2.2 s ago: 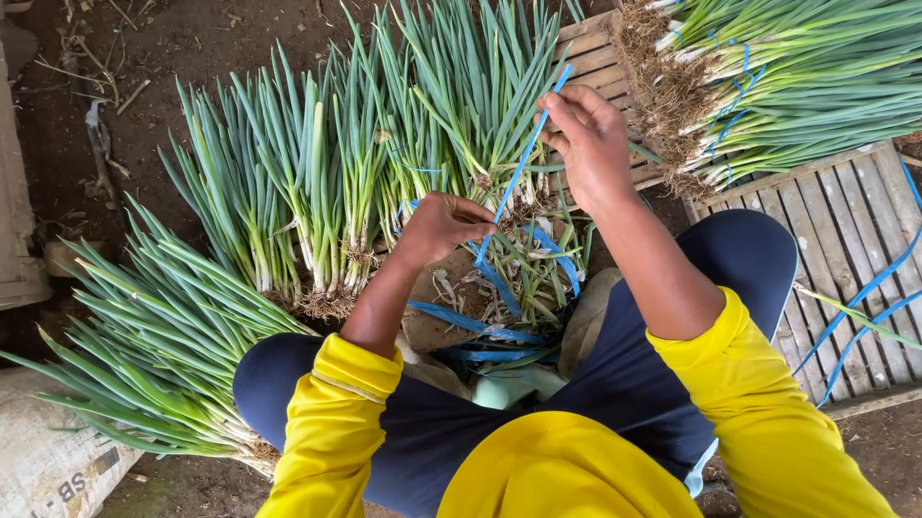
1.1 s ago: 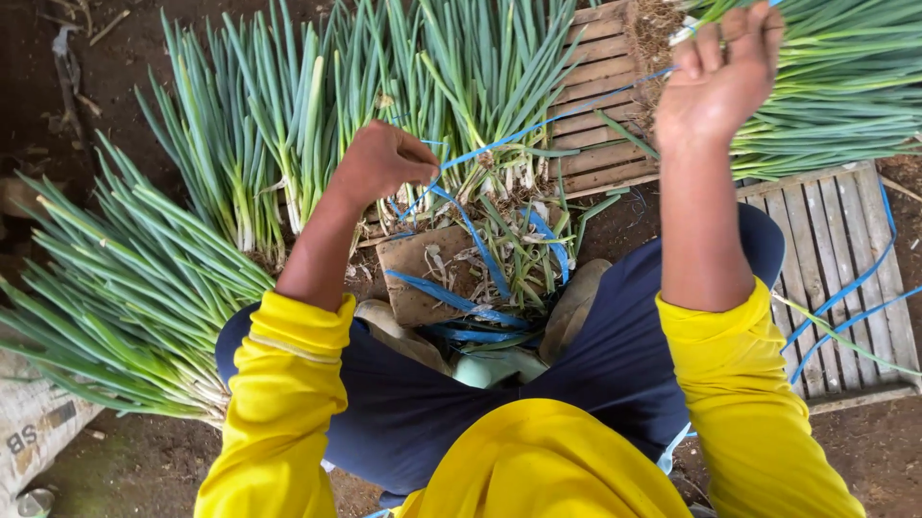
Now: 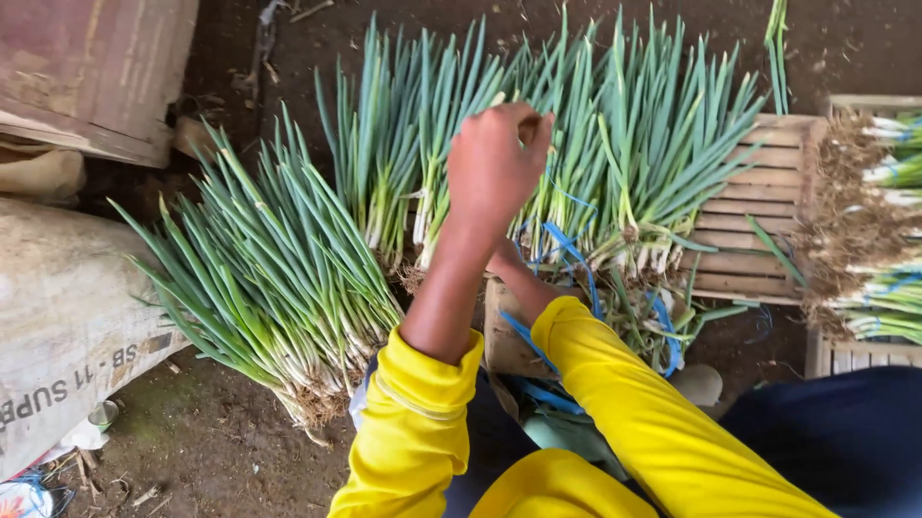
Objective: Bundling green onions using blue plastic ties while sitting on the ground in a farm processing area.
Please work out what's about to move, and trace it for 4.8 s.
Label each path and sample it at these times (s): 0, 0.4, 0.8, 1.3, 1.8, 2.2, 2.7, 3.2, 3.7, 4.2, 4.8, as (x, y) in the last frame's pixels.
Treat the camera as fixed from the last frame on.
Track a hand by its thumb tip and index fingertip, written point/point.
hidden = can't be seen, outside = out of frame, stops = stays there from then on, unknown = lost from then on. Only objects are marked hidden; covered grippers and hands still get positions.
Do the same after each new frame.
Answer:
bunch of green onions: (555, 144) (546, 158) (602, 174) (641, 161) (505, 143) (471, 135) (473, 137) (465, 143) (459, 150) (455, 125) (483, 104)
thin blue plastic tie: (548, 247) (498, 244) (603, 284) (627, 318) (530, 261) hidden hidden hidden hidden hidden hidden
left hand: (546, 126)/(539, 135) (536, 128)/(525, 135) (571, 190)/(557, 190) (677, 226)/(664, 226) (541, 138)/(540, 123) (505, 118)/(500, 102) (505, 115)/(501, 105) (504, 125)/(500, 113) (498, 123)/(494, 108) (489, 113)/(479, 87) (498, 106)/(490, 88)
right hand: (464, 247)/(472, 226) (484, 255)/(487, 242) (583, 299)/(578, 284) (611, 325)/(602, 303) (526, 268)/(520, 259) (476, 278)/(482, 280) (491, 280)/(502, 270) (440, 260)/(449, 272) (475, 242)/(482, 245) (478, 211)/(471, 198) (402, 224)/(403, 212)

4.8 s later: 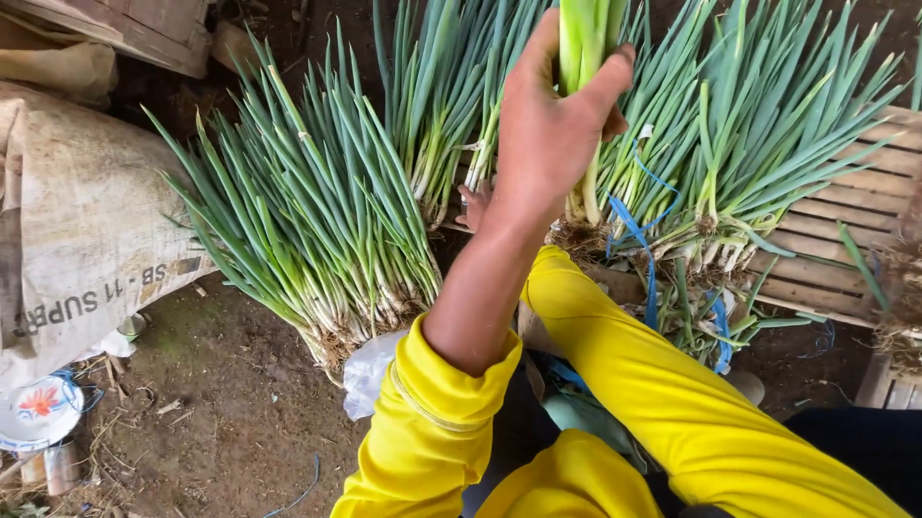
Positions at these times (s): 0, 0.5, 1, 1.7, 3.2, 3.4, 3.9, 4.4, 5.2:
bunch of green onions: (588, 65) (603, 82) (658, 114) (816, 153) (754, 165) (762, 171) (776, 176) (770, 173) (761, 176)
thin blue plastic tie: hidden hidden (752, 265) (778, 309) (820, 303) (907, 297) (888, 296) hidden hidden
left hand: (625, 67)/(617, 42) (651, 56)/(643, 36) (678, 146)/(675, 93) (791, 227)/(725, 182) (768, 224)/(679, 162) (773, 237)/(697, 159) (771, 242)/(707, 162) (833, 231)/(699, 152) (784, 237)/(727, 149)
right hand: (453, 188)/(455, 175) (498, 208)/(506, 195) (724, 280)/(716, 227) (747, 330)/(757, 263) (769, 317)/(786, 286) (843, 275)/(854, 261) (833, 274)/(838, 276) (813, 288)/(817, 294) (748, 321)/(733, 323)

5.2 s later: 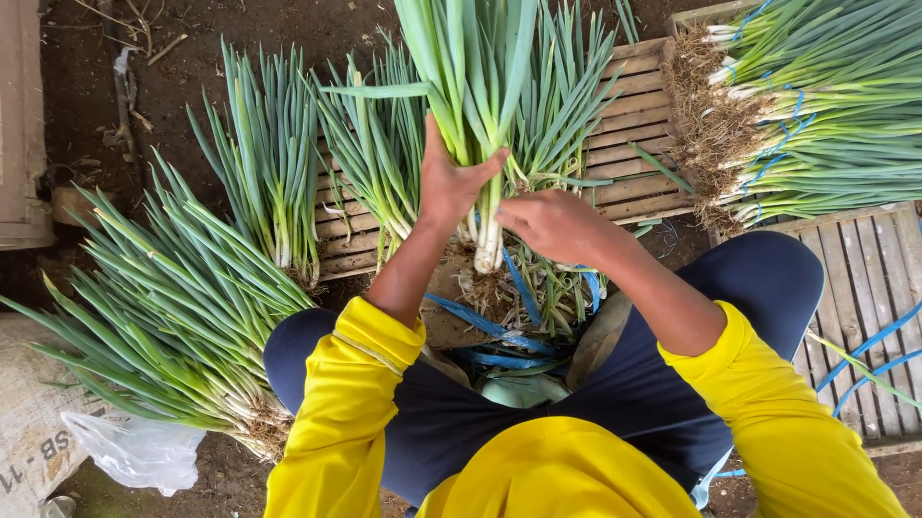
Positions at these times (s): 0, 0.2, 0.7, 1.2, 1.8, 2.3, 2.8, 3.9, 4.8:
bunch of green onions: (468, 115) (427, 86) (431, 93) (478, 104) (480, 118) (459, 113) (492, 116) (479, 113) (439, 103)
thin blue plastic tie: hidden hidden (545, 172) (534, 176) (528, 185) (528, 199) (499, 231) (496, 236) (495, 248)
left hand: (506, 150)/(439, 107) (458, 114)/(406, 66) (466, 111)/(401, 78) (489, 120)/(449, 100) (496, 145)/(465, 105) (479, 138)/(441, 100) (505, 160)/(473, 108) (495, 150)/(462, 90) (474, 129)/(421, 87)
right hand: (508, 222)/(509, 229) (498, 332)/(511, 340) (514, 189)/(521, 170) (512, 191)/(515, 159) (506, 184)/(517, 167) (507, 201)/(513, 181) (498, 273)/(498, 275) (497, 256)/(511, 261) (480, 243)/(499, 234)

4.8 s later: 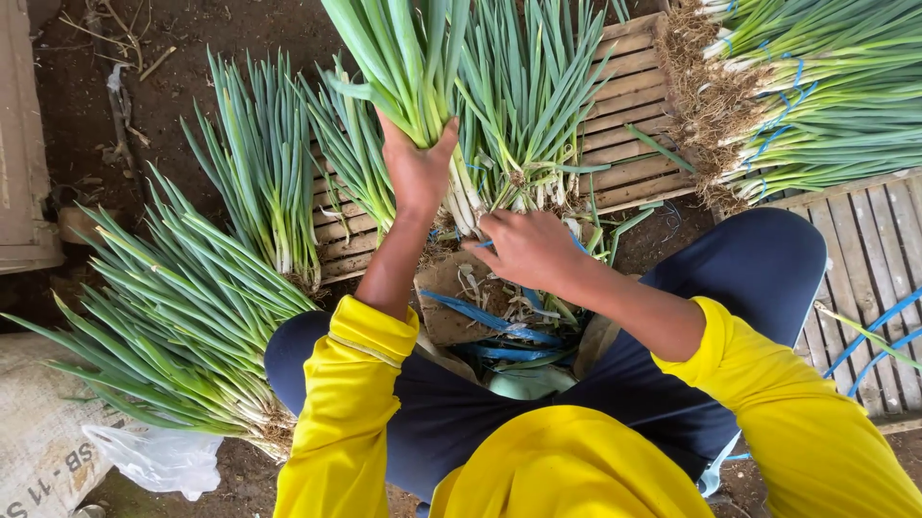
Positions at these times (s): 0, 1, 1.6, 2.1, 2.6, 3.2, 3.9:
bunch of green onions: (421, 101) (433, 107) (465, 107) (467, 109) (468, 110) (471, 109) (502, 129)
thin blue plastic tie: (486, 245) hidden (541, 162) (513, 195) (524, 176) (510, 192) (550, 159)
left hand: (458, 126)/(402, 86) (468, 136)/(424, 106) (458, 133)/(454, 125) (470, 130)/(453, 137) (464, 129)/(446, 127) (461, 122)/(460, 129) (483, 204)/(462, 157)
right hand: (470, 240)/(489, 230) (492, 191)/(507, 177) (498, 189)/(528, 148) (478, 202)/(507, 173) (498, 178)/(504, 162) (495, 200)/(504, 179) (513, 176)/(522, 159)

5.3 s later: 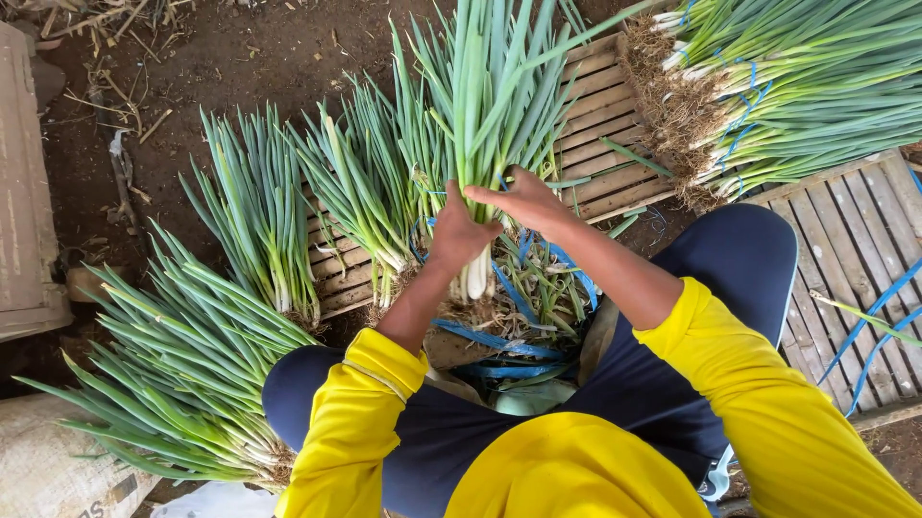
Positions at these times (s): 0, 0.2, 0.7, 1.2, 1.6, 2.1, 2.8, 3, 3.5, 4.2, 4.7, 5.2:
bunch of green onions: (478, 151) (486, 146) (531, 133) (533, 126) (489, 115) (459, 117) (543, 121) (517, 123) (435, 108) (532, 128) (500, 124) (525, 133)
thin blue plastic tie: (504, 181) (519, 173) (557, 150) (563, 147) (526, 165) (490, 171) (476, 173) (463, 176) (471, 168) (438, 190) (420, 185) (427, 193)
left hand: (500, 229)/(457, 182) (508, 232)/(464, 177) (554, 249)/(503, 198) (518, 243)/(515, 237) (499, 222)/(501, 214) (480, 203)/(481, 207) (492, 229)/(481, 178) (488, 218)/(484, 190) (457, 185)/(450, 175) (499, 238)/(490, 168) (490, 221)/(493, 198) (502, 233)/(498, 184)
right hand: (467, 188)/(509, 178) (462, 190)/(519, 166) (510, 155)/(530, 138) (503, 153)/(535, 145) (516, 159)/(506, 156) (500, 180)/(492, 184) (496, 186)/(492, 175) (495, 182)/(494, 169) (495, 181)/(492, 177) (495, 184)/(489, 168) (498, 193)/(484, 181) (506, 196)/(491, 163)

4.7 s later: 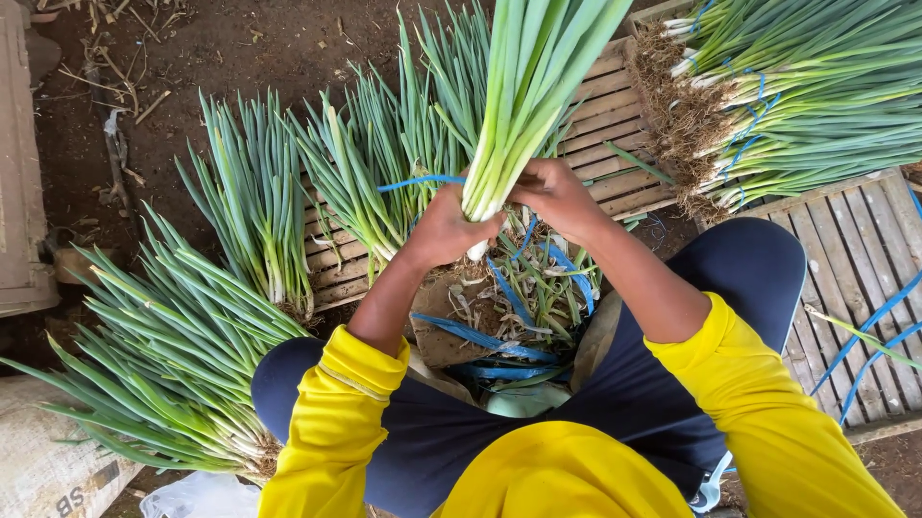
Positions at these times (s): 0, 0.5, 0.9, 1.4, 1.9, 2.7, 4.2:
bunch of green onions: (514, 122) (539, 132) (504, 127) (477, 127) (489, 164) (491, 162) (504, 172)
thin blue plastic tie: (429, 180) (435, 188) (422, 168) (434, 190) (491, 198) (523, 213) (501, 234)
left hand: (499, 221)/(502, 197) (510, 233)/(508, 183) (495, 201)/(491, 192) (484, 204)/(469, 211) (509, 221)/(492, 242) (476, 231)/(491, 242) (494, 238)/(496, 234)
right hand: (507, 192)/(494, 179) (515, 196)/(502, 161) (503, 198)/(500, 192) (512, 203)/(511, 200) (514, 229)/(513, 224) (505, 242)/(521, 196) (514, 241)/(508, 231)

